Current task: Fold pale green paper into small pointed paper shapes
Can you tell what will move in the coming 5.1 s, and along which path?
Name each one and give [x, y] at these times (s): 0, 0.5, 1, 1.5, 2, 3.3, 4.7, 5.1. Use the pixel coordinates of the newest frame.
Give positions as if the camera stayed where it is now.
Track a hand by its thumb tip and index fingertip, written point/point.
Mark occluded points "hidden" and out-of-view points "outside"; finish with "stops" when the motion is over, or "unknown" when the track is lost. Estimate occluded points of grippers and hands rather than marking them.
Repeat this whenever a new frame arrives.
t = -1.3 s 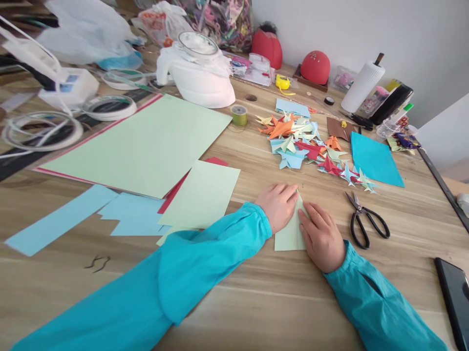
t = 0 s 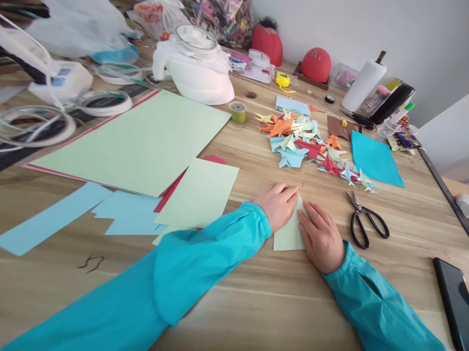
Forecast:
right hand: [303, 225]/[295, 212] [303, 226]/[295, 213] [303, 226]/[296, 213] [303, 225]/[297, 212] [302, 225]/[296, 212] [304, 227]/[298, 212] [303, 227]/[297, 213] [298, 224]/[300, 204]

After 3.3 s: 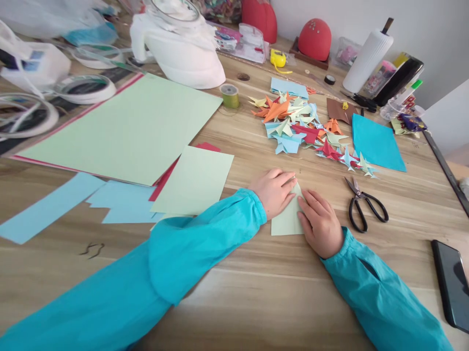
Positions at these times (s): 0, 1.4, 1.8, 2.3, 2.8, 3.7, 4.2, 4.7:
right hand: [302, 213]/[296, 199] [301, 213]/[294, 200] [295, 210]/[298, 190] [291, 206]/[297, 187] [305, 234]/[311, 215] [294, 200]/[297, 186] [291, 194]/[294, 178] [293, 195]/[295, 180]

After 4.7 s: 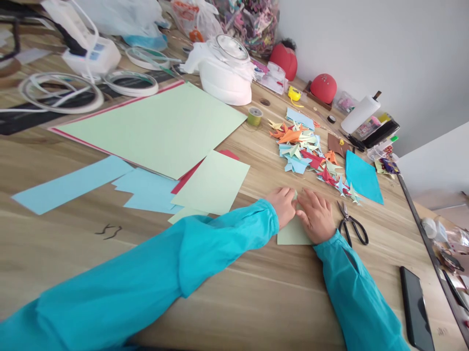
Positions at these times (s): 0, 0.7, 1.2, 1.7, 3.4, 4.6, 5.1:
pale green paper folded to a point: [295, 227] [291, 225] [288, 224] stops
left hand: [296, 206]/[295, 203] [297, 210]/[296, 202] [296, 205]/[291, 204] [298, 203]/[291, 203] [295, 207]/[294, 206] [289, 202]/[286, 196] [293, 210]/[295, 209]
right hand: [294, 210]/[296, 197] [295, 206]/[296, 195] [301, 208]/[297, 198] [300, 203]/[297, 194] [315, 233]/[309, 233] [296, 203]/[291, 199] [296, 203]/[292, 201]

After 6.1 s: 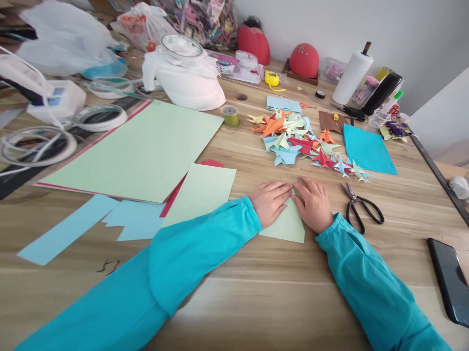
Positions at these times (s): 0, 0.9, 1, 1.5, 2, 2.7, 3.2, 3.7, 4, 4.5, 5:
left hand: [287, 205]/[294, 192] [287, 205]/[293, 194] [287, 205]/[293, 194] [287, 205]/[292, 194] [287, 205]/[292, 193] [289, 202]/[292, 192] [288, 202]/[292, 193] [287, 203]/[291, 194] [285, 208]/[290, 198] [270, 228]/[279, 217] [260, 244]/[269, 230]

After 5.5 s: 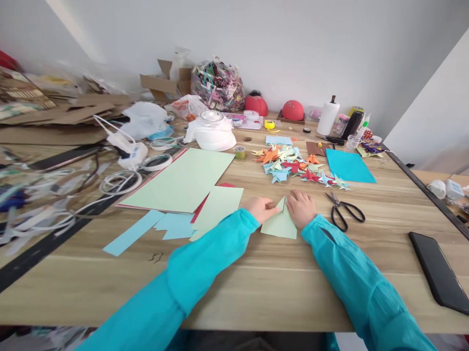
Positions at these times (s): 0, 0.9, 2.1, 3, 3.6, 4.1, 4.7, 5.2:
pale green paper folded to a point: [281, 221] [280, 227] [291, 215] [261, 187] [272, 185] [266, 182] [267, 183] [263, 183]
left hand: [279, 209]/[274, 206] [286, 205]/[276, 213] [279, 209]/[275, 216] [286, 197]/[290, 196] [287, 195]/[290, 200] [282, 190]/[287, 196] [283, 191]/[289, 197] [280, 189]/[284, 196]
right hand: [288, 203]/[285, 194] [285, 198]/[291, 207] [300, 189]/[305, 195] [285, 198]/[283, 201] [281, 200]/[280, 212] [283, 205]/[279, 209] [279, 204]/[277, 213] [280, 207]/[280, 216]

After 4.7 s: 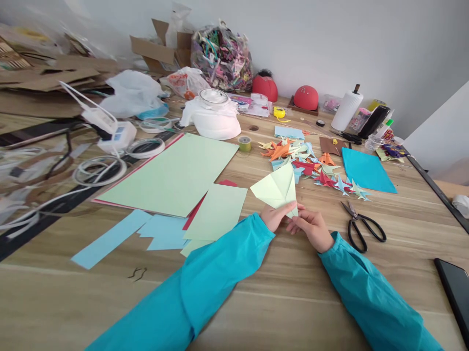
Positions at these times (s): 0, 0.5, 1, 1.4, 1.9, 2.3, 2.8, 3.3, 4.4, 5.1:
pale green paper folded to a point: [279, 188] [273, 188] [287, 178] [269, 191] [266, 218] [283, 261] [286, 253] [287, 257] [285, 230] [293, 196]
left hand: [299, 201]/[303, 207] [294, 197]/[297, 205] [304, 211]/[299, 213] [302, 211]/[298, 214] unknown
right hand: [292, 217]/[289, 226] [292, 221]/[292, 231] [297, 211]/[293, 221] [302, 209]/[297, 218] [307, 214]/[306, 220] [302, 217]/[304, 225] [300, 216]/[301, 222] [295, 220]/[299, 228] [303, 224]/[307, 231] [310, 203]/[311, 206]

